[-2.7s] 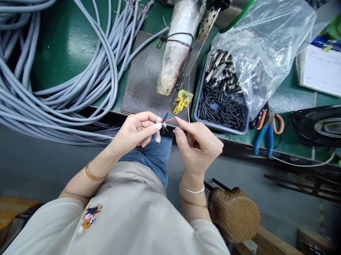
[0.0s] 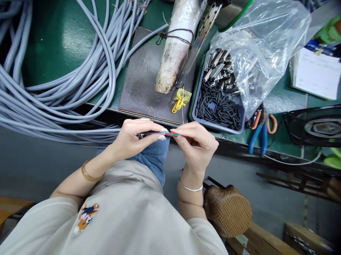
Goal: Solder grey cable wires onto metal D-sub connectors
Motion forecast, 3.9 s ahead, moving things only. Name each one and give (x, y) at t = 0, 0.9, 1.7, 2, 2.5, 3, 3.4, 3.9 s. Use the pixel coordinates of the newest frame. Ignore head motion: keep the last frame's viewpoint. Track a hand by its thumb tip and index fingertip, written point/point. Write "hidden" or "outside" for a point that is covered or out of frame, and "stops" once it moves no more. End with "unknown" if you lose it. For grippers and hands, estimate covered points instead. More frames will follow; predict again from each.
left hand: (167, 139)/(169, 136) (166, 143)/(169, 142) (166, 130)/(157, 131) (170, 132)/(159, 132) (168, 134)/(160, 133) (168, 132)/(159, 134) (168, 136)/(160, 137) (171, 141)/(163, 141)
right hand: (173, 133)/(171, 130) (171, 135)/(168, 135) (166, 128)/(164, 131) (167, 126)/(166, 129) (166, 127)/(166, 129) (165, 126)/(166, 129) (165, 127)/(167, 131) (165, 131)/(167, 134)

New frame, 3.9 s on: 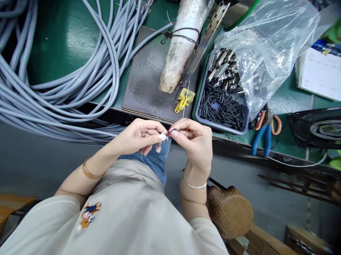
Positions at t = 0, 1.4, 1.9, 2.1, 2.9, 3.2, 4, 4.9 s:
grey cable with coloured wire ends: (163, 135) (160, 130) (161, 131) (162, 132) (145, 121) (166, 144) (158, 122) (162, 125)
metal D-sub connector: hidden hidden hidden hidden hidden hidden (223, 95) (243, 113)
thin silver solder wire: (186, 101) hidden (193, 103) (206, 107) hidden hidden hidden hidden
left hand: (175, 140)/(166, 140) (169, 130)/(167, 136) (168, 130)/(168, 134) (170, 134)/(173, 139) (153, 124)/(147, 128) (174, 148)/(169, 155) (163, 123)/(156, 126) (171, 130)/(159, 129)
right hand: (168, 131)/(170, 134) (181, 124)/(175, 130) (174, 127)/(171, 137) (236, 134)/(210, 135) (228, 85)/(225, 85) (236, 95)/(229, 94) (225, 100)/(224, 101) (240, 112)/(257, 115)

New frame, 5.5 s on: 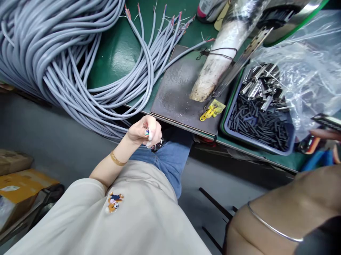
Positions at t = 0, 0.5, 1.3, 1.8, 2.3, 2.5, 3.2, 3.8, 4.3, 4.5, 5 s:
grey cable with coloured wire ends: (147, 132) (184, 126) (195, 124) (195, 118) (194, 124) (194, 129) (192, 123) (195, 117) (196, 116) (195, 116) (192, 118)
metal D-sub connector: (303, 124) (317, 119) (212, 124) (208, 116) (201, 124) (200, 128) (218, 125) (208, 116) (211, 114) (208, 115) (207, 116)
thin silver solder wire: hidden hidden (233, 96) (229, 100) (224, 105) (227, 107) (234, 98) (226, 99) (228, 100) stops
left hand: (148, 133)/(144, 136) (192, 128)/(182, 126) (204, 127)/(196, 127) (203, 119)/(196, 122) (203, 128)/(195, 128) (202, 134)/(193, 133) (199, 126)/(191, 126) (202, 119)/(195, 121) (203, 116)/(196, 119) (201, 118)/(195, 120) (198, 121)/(192, 121)

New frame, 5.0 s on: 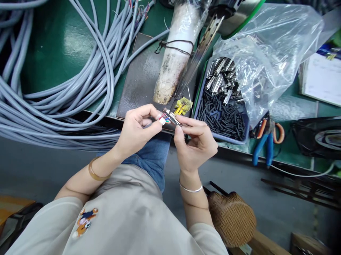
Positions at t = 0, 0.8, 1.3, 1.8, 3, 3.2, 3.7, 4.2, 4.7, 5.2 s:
thin silver solder wire: (190, 100) (188, 101) (188, 101) (190, 102) (186, 102) (186, 101) (189, 103) (185, 109) (188, 101) (187, 101)
right hand: (176, 127)/(177, 132) (174, 124)/(175, 128) (171, 127)/(173, 130) (174, 127)/(176, 129) (171, 122)/(174, 127) (172, 121)/(175, 128) (176, 127)/(176, 132) (178, 133)/(178, 133) (174, 125)/(174, 129) (174, 124)/(174, 128)

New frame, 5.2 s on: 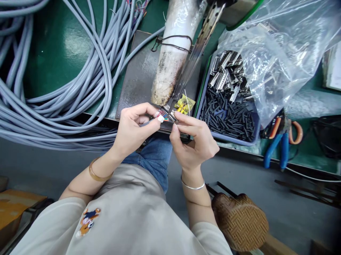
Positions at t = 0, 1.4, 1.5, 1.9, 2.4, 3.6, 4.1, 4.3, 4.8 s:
grey cable with coloured wire ends: (158, 118) (157, 127) (157, 127) (156, 125) stops
left hand: (163, 121)/(158, 123) (166, 130)/(157, 129) (165, 131)/(156, 130) (162, 127)/(155, 126) (164, 127)/(156, 126) (163, 125)/(157, 126) (162, 124)/(155, 127) stops

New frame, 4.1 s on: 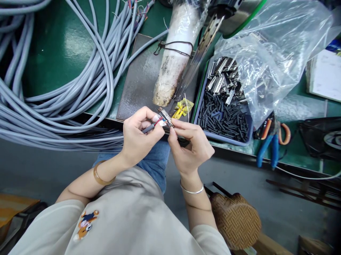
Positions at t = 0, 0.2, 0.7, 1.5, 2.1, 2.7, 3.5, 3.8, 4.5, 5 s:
grey cable with coloured wire ends: (156, 125) (156, 125) (156, 125) (157, 121) (156, 123) (159, 127) (156, 122) (156, 122) (156, 120) (157, 117)
thin silver solder wire: (187, 106) (187, 106) (188, 104) (186, 104) (186, 105) (209, 109) (184, 108) stops
left hand: (163, 124)/(156, 127) (162, 124)/(157, 127) (161, 126)/(158, 128) (163, 122)/(159, 125) (163, 124)/(158, 126) (165, 132)/(158, 131) (163, 124)/(158, 125) (167, 124)/(160, 123) (167, 121)/(160, 120) (165, 120)/(159, 119)
right hand: (170, 129)/(171, 132) (170, 130)/(171, 133) (171, 130)/(171, 135) (173, 125)/(173, 127) (169, 128)/(171, 133) (235, 151)/(250, 147) (171, 129)/(171, 134) (172, 128)/(174, 131) stops

